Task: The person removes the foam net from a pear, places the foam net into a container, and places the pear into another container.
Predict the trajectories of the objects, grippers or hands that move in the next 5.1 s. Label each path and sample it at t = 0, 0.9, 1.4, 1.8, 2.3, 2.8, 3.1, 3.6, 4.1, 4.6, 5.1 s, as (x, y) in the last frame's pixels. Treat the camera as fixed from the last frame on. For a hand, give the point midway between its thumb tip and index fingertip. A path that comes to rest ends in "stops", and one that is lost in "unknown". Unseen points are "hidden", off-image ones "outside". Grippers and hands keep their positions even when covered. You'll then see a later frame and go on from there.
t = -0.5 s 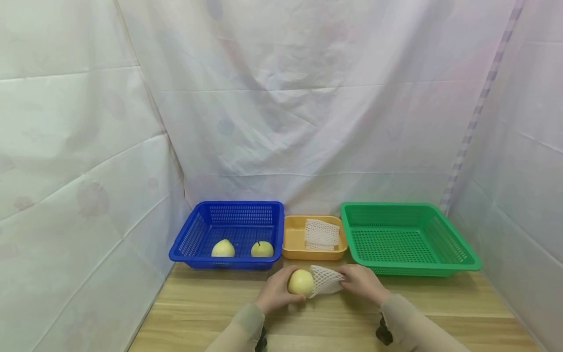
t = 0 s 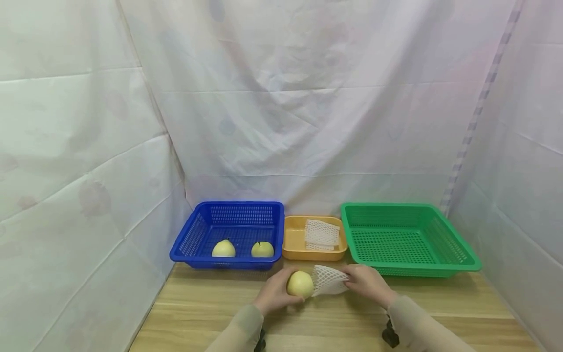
white foam fruit net: (330, 280) (329, 275) (324, 258) (319, 233) (315, 221) (310, 226) (307, 232) (306, 237) (310, 239) stops
right hand: (343, 281) (343, 273) (338, 255) (331, 237) (327, 226) (321, 227) (314, 238) (303, 249) (306, 255) (313, 253) (343, 247)

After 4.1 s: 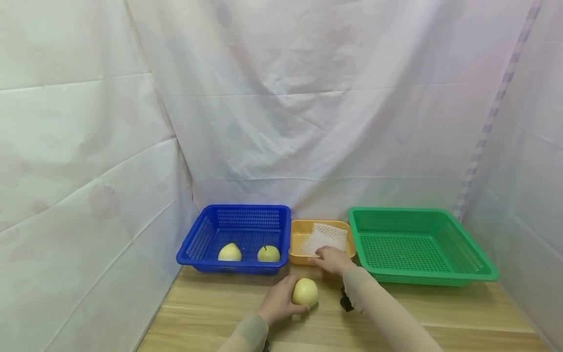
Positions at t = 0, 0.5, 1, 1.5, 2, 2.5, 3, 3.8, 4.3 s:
right hand: (313, 260) (319, 258) (350, 253) (360, 262) (367, 273) stops

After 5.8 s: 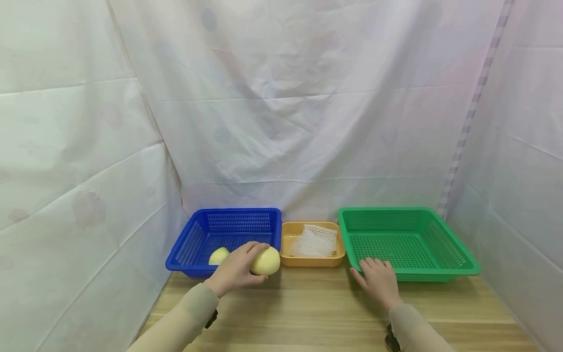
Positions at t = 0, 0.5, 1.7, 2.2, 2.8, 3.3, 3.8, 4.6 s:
pale yellow pear: (266, 260) (259, 250) (247, 232) (244, 232) (242, 233) (242, 235) (241, 236) (242, 242)
left hand: (268, 264) (260, 253) (247, 233) (245, 234) (243, 235) (242, 236) (242, 237) (243, 243)

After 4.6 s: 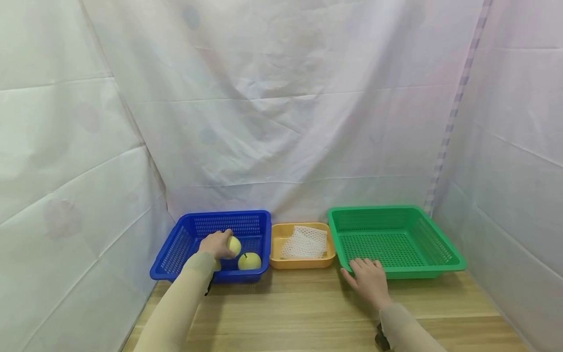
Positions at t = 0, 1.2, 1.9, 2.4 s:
left hand: (232, 247) (232, 260) stops

